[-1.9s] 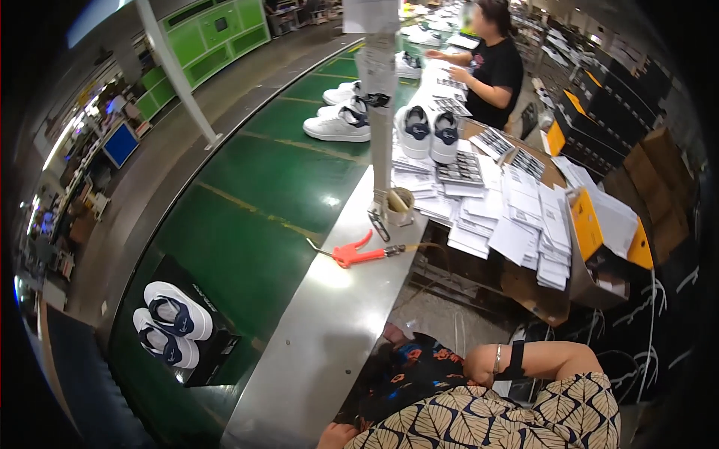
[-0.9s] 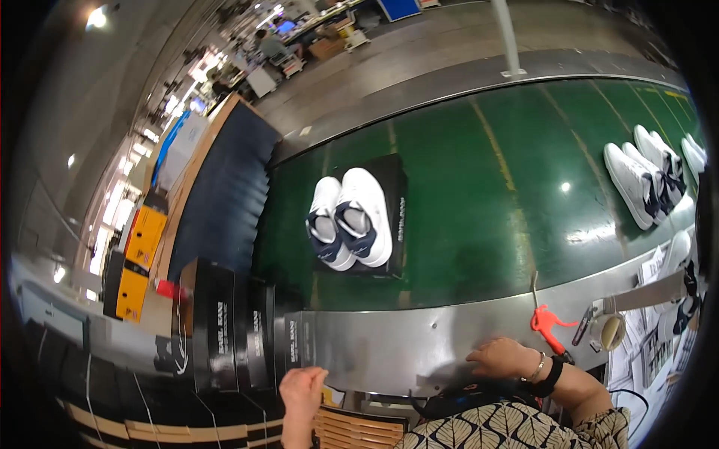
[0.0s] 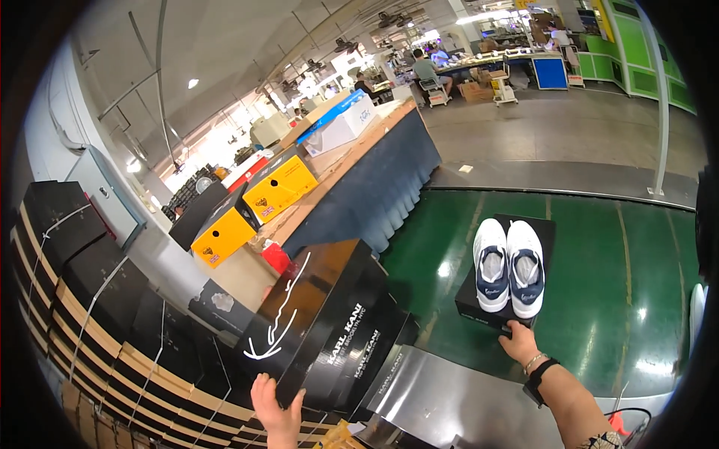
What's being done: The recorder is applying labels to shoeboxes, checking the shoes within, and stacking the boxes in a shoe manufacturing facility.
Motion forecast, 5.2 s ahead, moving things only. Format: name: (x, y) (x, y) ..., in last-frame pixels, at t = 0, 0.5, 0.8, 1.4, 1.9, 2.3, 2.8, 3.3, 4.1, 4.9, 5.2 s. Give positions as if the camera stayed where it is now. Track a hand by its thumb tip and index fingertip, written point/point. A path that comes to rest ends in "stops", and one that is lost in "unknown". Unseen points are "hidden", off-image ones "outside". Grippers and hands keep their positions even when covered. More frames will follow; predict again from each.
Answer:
black Karl Kani shoebox: (315, 320) (540, 293) (596, 330) (625, 339) (625, 303) (620, 322) (606, 346) (614, 347) (594, 334) (583, 334) (576, 334)
barcode label: hidden hidden hidden hidden hidden hidden (679, 326) (665, 356) (648, 355) (638, 354) (634, 364)
left hand: (300, 395)/(270, 381) (392, 390)/(361, 351) (570, 322)/(569, 282) (614, 319)/(618, 285) (623, 278)/(623, 257) (627, 346)/(633, 316) (640, 344)/(633, 342) (632, 362)/(623, 360) (616, 358)/(606, 354) (605, 321)/(611, 300) (604, 323)/(611, 302)
right hand: (501, 338)/(508, 324) (570, 342)/(570, 337) (654, 350)/(654, 348) unknown

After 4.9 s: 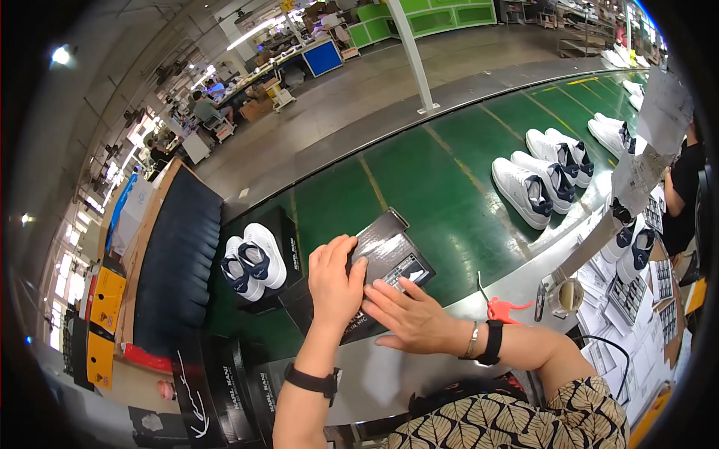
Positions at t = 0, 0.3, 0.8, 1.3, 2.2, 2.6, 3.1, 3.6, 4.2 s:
black Karl Kani shoebox: (359, 281) (351, 284) (351, 290) (379, 221) (366, 239) stops
black Karl Kani shoebox: (211, 391) (211, 391) (211, 391) (211, 391) (211, 391) (202, 391) (202, 362) (317, 310) (482, 274)
pair of white and navy sneakers: (531, 189) (531, 189) (531, 189) (526, 190) (510, 204) (378, 203) (345, 225) stops
barcode label: (404, 273) (393, 287) (388, 293) (432, 248) (393, 264) (393, 264) (393, 264) hidden hidden
left hand: (363, 262)/(353, 243) (363, 264)/(354, 245) (338, 277)/(319, 258) (370, 268)/(371, 253) (284, 387)/(259, 376) (255, 444)/(223, 441) (195, 432)/(177, 435) (203, 371)/(189, 348) (340, 355)/(334, 318)
right hand: (385, 337)/(373, 301) (413, 307)/(400, 269) (438, 333)/(426, 320) (519, 228)/(522, 219) (517, 207)/(519, 189) (399, 206)/(395, 184) (420, 244)/(416, 235) (529, 232)/(527, 232) (568, 173)/(562, 181)

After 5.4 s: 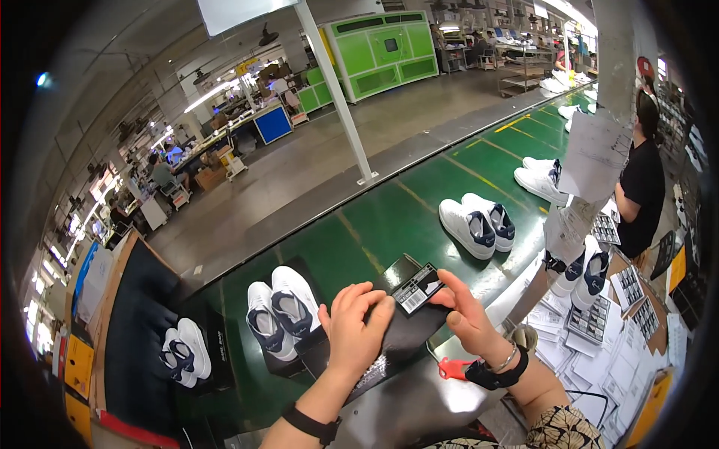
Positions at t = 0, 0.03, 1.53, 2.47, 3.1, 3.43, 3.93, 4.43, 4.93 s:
black Karl Kani shoebox: (376, 331) (378, 333) (353, 348) (343, 358) (349, 290) stops
pair of white and navy sneakers: (476, 226) (476, 226) (476, 226) (476, 226) (476, 226) (476, 226) (459, 244) (397, 249) (340, 284)
barcode label: (418, 288) (420, 293) (402, 336) (389, 356) (381, 320) (382, 324) stops
left hand: (391, 305)/(383, 297) (395, 307)/(386, 301) (393, 352)/(380, 355) (354, 338)/(337, 314) (335, 313)/(330, 299) (356, 379)/(353, 374) (373, 427)/(371, 425) (398, 422)/(395, 420) outside
right hand: (447, 316)/(442, 270) (449, 320)/(443, 273) (420, 330)/(423, 300) (384, 430)/(361, 408) (445, 339)/(445, 328) (456, 291)/(453, 279) (481, 261)/(475, 257) (425, 250)/(411, 237) (372, 269)/(356, 263)

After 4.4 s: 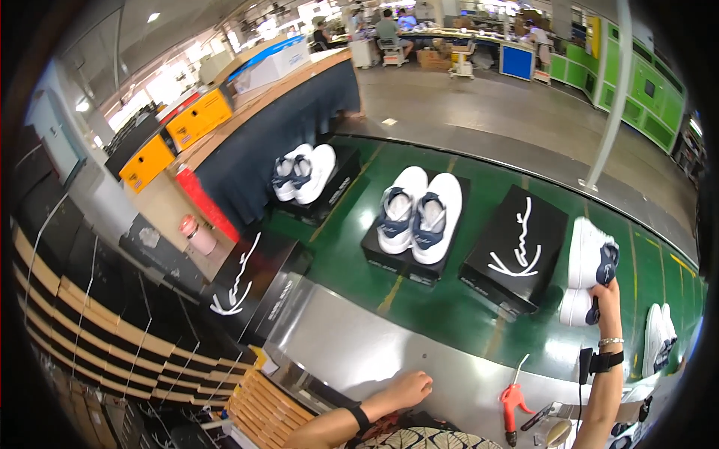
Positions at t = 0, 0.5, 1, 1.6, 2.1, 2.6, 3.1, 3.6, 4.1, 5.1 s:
black Karl Kani shoebox: (515, 251) (515, 251) (504, 269) (486, 248) stops
black Karl Kani shoebox: (253, 286) (253, 286) (250, 284) (337, 371) (401, 351) (369, 377) (386, 379) (403, 381) (420, 382) (420, 382)
pair of white and navy sneakers: (590, 269) (521, 245) (504, 232) stops
chair with wooden slat seat and black backrest: (261, 413) (261, 413) (261, 413) (261, 413) (261, 413) (261, 413) (261, 413) (250, 438) outside (246, 419)
left hand: (430, 387)/(428, 383) (333, 363)/(322, 354) (255, 315)/(258, 321) (346, 419)/(334, 408) outside unknown
right hand: (595, 291)/(595, 269) (549, 259)/(544, 242) (515, 308)/(521, 288) (353, 371)/(339, 355) (376, 363)/(365, 342) (320, 399)/(301, 380) outside outside (305, 437)/(306, 433) (317, 361)/(321, 334)

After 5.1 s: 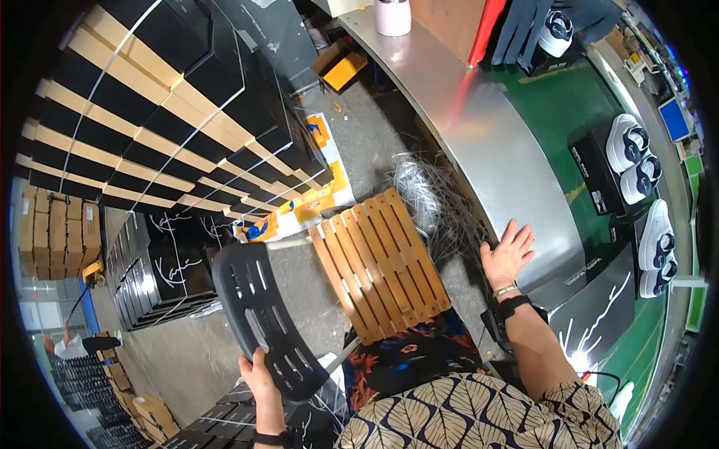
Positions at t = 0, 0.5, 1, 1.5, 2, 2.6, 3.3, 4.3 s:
chair with wooden slat seat and black backrest: (343, 286) (360, 242) (361, 238) (397, 220) stops
bundle of black shoeboxes: (152, 264) (152, 264) (152, 264) (152, 264) (152, 264) (152, 264) (153, 265) (133, 276)
white tie strap: hidden hidden hidden hidden (167, 316) (167, 316) hidden (117, 284)
left hand: (260, 348)/(256, 346) (273, 283)/(267, 284) (270, 294)/(271, 290) (243, 356)/(239, 357) (215, 359)/(219, 358) (191, 340)/(194, 341) (186, 320)/(187, 317) (98, 308)/(97, 314)
right hand: (489, 246)/(517, 221) (494, 246)/(521, 219) (560, 312)/(565, 300) (534, 313)/(544, 299) (247, 262)/(245, 248) (163, 290)/(160, 284) (163, 317)/(168, 309) (182, 338)/(190, 332)

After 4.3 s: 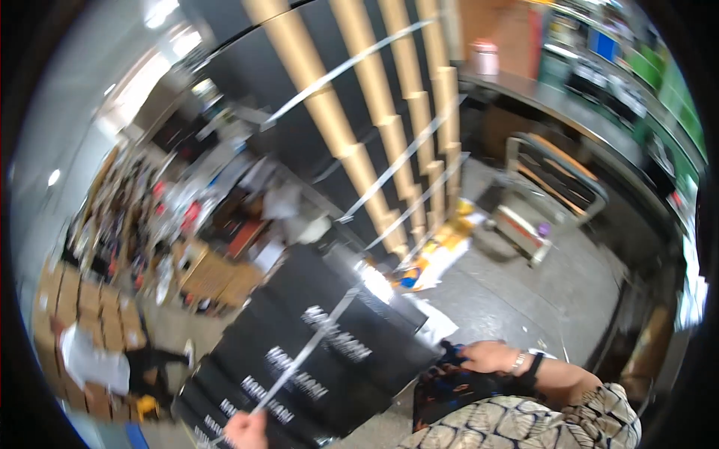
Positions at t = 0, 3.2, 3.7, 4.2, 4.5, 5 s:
bundle of black shoeboxes: (303, 354) (631, 49) (594, 26) (560, 13) (586, 38) (600, 56)

